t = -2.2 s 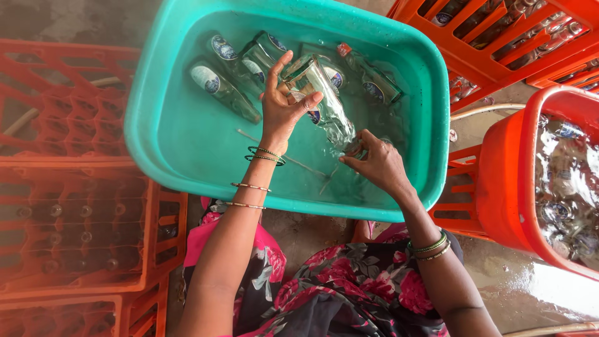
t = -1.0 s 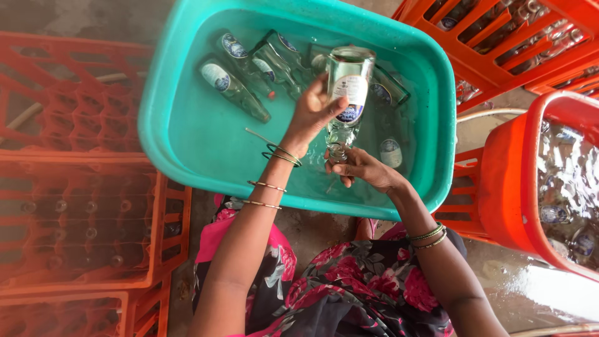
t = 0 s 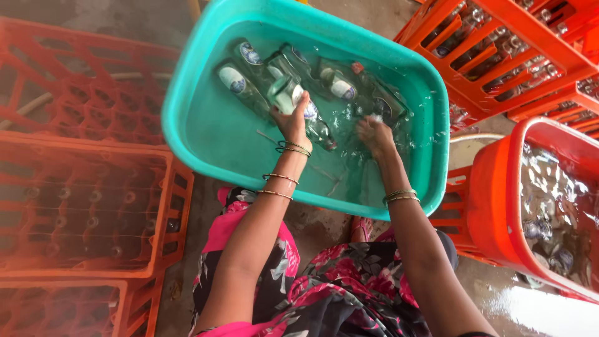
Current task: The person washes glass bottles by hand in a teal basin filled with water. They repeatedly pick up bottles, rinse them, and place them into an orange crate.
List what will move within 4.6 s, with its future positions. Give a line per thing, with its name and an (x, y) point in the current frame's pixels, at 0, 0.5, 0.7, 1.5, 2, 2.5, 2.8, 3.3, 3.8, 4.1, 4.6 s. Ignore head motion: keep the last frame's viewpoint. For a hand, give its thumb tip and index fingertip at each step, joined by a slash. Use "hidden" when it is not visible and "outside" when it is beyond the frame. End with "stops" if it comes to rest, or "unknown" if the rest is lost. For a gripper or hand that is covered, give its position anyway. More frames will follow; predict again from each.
clear glass soda bottle with blue and white label: (301, 110) (294, 95) (297, 91) (293, 81) outside hidden hidden hidden hidden hidden hidden
clear glass soda bottle with blue and white label: (243, 89) (243, 89) (243, 89) (243, 89) (243, 89) (243, 89) (243, 89) (226, 90) outside (266, 76) (254, 117)
left hand: (305, 86)/(279, 89) (289, 80)/(279, 91) (289, 78)/(283, 88) (278, 68)/(289, 65) outside outside outside outside (192, 5)/outside (236, 52)/(241, 65) (230, 119)/(227, 96)
right hand: (369, 105)/(351, 115) (322, 107)/(326, 97) (315, 106)/(330, 92) (307, 117)/(323, 84) (281, 57)/(274, 17) (328, 119)/(322, 96) (309, 93)/(312, 75) (251, 116)/(250, 88) outside (308, 61)/(308, 69) (268, 131)/(275, 114)

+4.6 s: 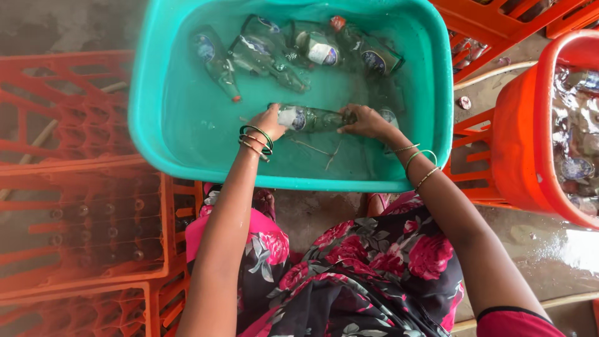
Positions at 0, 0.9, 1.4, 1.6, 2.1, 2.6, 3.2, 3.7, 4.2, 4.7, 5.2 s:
clear glass soda bottle with blue and white label: (311, 119) (332, 72) (301, 85) (303, 75) (299, 74) (301, 77) (301, 86) (328, 87) (328, 92) (319, 86) (316, 85)
left hand: (287, 125)/(279, 101) (301, 63)/(315, 59) (279, 57)/(274, 74) (270, 55)/(270, 74) (268, 62)/(273, 70) (272, 62)/(272, 74) (272, 66)/(274, 77) (295, 71)/(295, 72) (298, 65)/(301, 66) (307, 53)/(299, 42) (308, 52)/(299, 40)
right hand: (331, 132)/(334, 111) (388, 21)/(401, 33) (373, 76)/(370, 82) (372, 80)/(370, 86) (371, 77)/(371, 81) (370, 83)/(369, 86) (369, 80)/(369, 87) (399, 81)/(395, 122) (355, 130)/(360, 102) (347, 139)/(358, 107) (343, 139)/(353, 107)

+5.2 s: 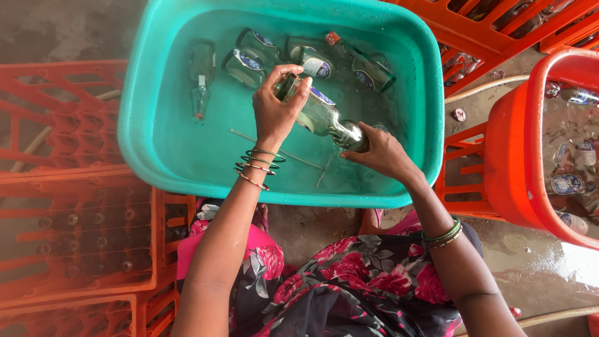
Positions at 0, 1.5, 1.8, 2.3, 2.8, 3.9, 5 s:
clear glass soda bottle with blue and white label: (320, 113) (315, 113) (306, 103) (276, 100) (237, 70) (231, 44) (232, 60)
left hand: (310, 81)/(302, 70) (311, 82)/(299, 69) (296, 77)/(300, 59) (230, 71)/(227, 73) (186, 52)/(218, 44) (170, 21)/(221, 16) (181, 26)/(193, 35)
right hand: (342, 156)/(351, 126) (336, 159)/(345, 137) (324, 162)/(330, 157) (338, 65)/(321, 73) (247, 51)/(253, 49) (248, 80)/(262, 67) (285, 56)/(287, 39)

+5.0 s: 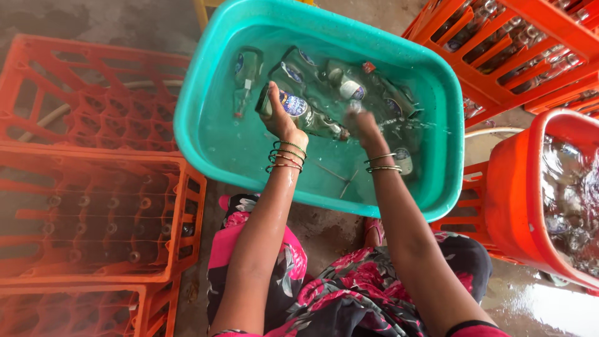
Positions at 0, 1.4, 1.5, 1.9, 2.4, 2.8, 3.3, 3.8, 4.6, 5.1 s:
clear glass soda bottle with blue and white label: (301, 113) (327, 114) (324, 122) (318, 143) (318, 143) (326, 145) (388, 102) (339, 132) (331, 147) (358, 109)
left hand: (270, 83)/(270, 86) (309, 112)/(302, 101) (305, 130)/(297, 114) (288, 156)/(280, 145) (290, 151)/(279, 140) (292, 148)/(285, 130) (358, 112)/(345, 85) (317, 147)/(320, 113) (306, 161)/(307, 135) (331, 115)/(331, 100)
right hand: (340, 114)/(342, 99) (341, 145)/(345, 117) (346, 150)/(342, 125) (338, 161)/(341, 135) (338, 161)/(340, 138) (348, 163)/(350, 140) (427, 95)/(432, 66) (364, 145)/(362, 120) (356, 156)/(357, 136) (408, 110)/(411, 91)

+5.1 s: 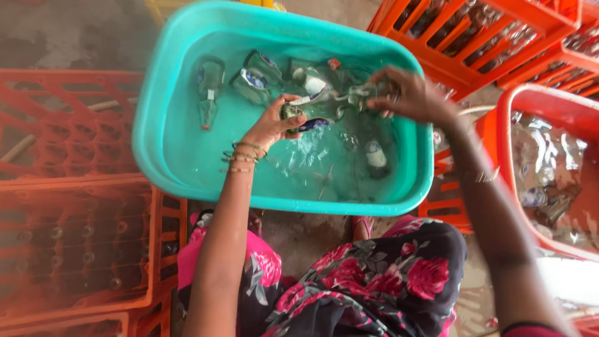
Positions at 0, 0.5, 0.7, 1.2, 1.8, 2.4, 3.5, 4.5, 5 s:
clear glass soda bottle with blue and white label: (326, 108) (313, 129) (319, 118) (317, 122) (312, 124) (323, 129) (319, 113) (312, 109) (288, 99)
left hand: (300, 117)/(300, 102) (281, 102)/(277, 121) (277, 100)/(278, 112) (274, 101)/(276, 117) (290, 95)/(284, 115) (295, 99)/(289, 124) (319, 98)/(300, 80) (309, 90)/(308, 79) (296, 74)/(282, 76)
right hand: (371, 105)/(374, 85) (366, 121)/(360, 119) (367, 124)/(365, 118) (367, 125)/(365, 127) (355, 146)/(357, 149) (358, 155)/(371, 143) (344, 161)/(358, 147) (342, 153)/(337, 149) (338, 94)/(331, 91)

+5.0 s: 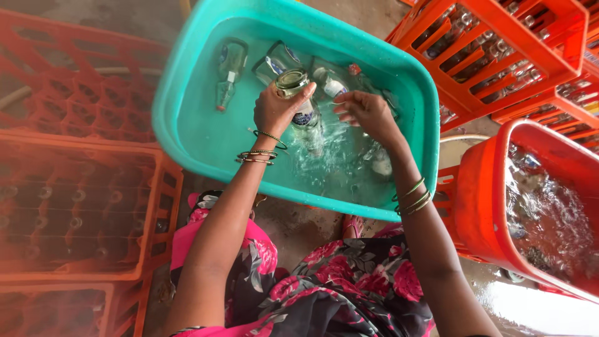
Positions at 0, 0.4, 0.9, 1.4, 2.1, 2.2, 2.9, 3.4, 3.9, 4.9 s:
clear glass soda bottle with blue and white label: (301, 108) (328, 59) outside hidden hidden hidden hidden hidden hidden hidden
clear glass soda bottle with red top: (229, 72) (229, 72) (229, 72) (229, 72) (229, 72) (232, 73) (324, 104) (395, 120) (396, 132) (405, 133)
left hand: (314, 87)/(299, 85) (331, 84)/(332, 71) outside (52, 168)/(51, 169) (91, 180)/(88, 174) (84, 181)/(81, 173) (278, 91)/(294, 102) (348, 92)/(349, 108) (354, 103)/(346, 109) (373, 104)/(356, 100)
right hand: (348, 110)/(340, 106) (325, 119)/(323, 107) (305, 126)/(295, 107) (288, 133)/(283, 118) (242, 116)/(228, 101) (238, 109)/(229, 92) (372, 85)/(367, 80) (421, 124)/(420, 122) (415, 140)/(410, 138) (405, 153)/(414, 138)

